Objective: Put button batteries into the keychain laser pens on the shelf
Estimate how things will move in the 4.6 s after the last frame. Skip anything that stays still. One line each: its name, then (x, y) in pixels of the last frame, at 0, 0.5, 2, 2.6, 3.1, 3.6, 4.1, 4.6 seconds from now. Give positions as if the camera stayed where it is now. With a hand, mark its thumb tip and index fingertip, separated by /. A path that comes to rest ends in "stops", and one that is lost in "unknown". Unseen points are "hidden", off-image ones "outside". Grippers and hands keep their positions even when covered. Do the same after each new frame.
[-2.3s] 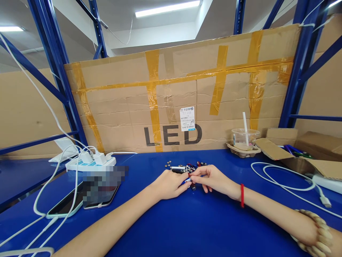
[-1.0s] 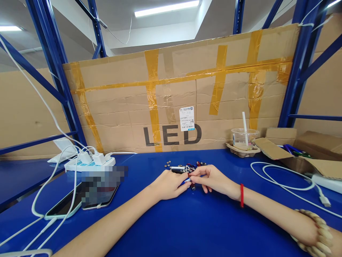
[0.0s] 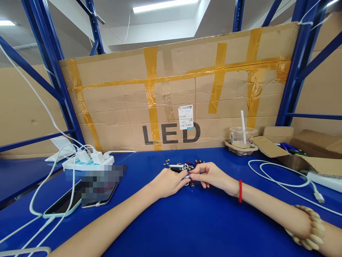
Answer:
blue keychain laser pen: (186, 176) (188, 179) (187, 172) stops
left hand: (189, 180)/(185, 177) (189, 182)/(184, 180) (187, 174)/(190, 167) (184, 172)/(186, 166) (185, 174)/(187, 171) (186, 177)/(188, 173) (186, 174)/(188, 169) (186, 174)/(189, 167)
right hand: (189, 176)/(191, 178) (189, 180)/(193, 182) (191, 170)/(194, 176) (190, 171)/(188, 168) (190, 174)/(188, 171) (188, 176)/(191, 178) (189, 172)/(191, 175) (189, 171)/(189, 174)

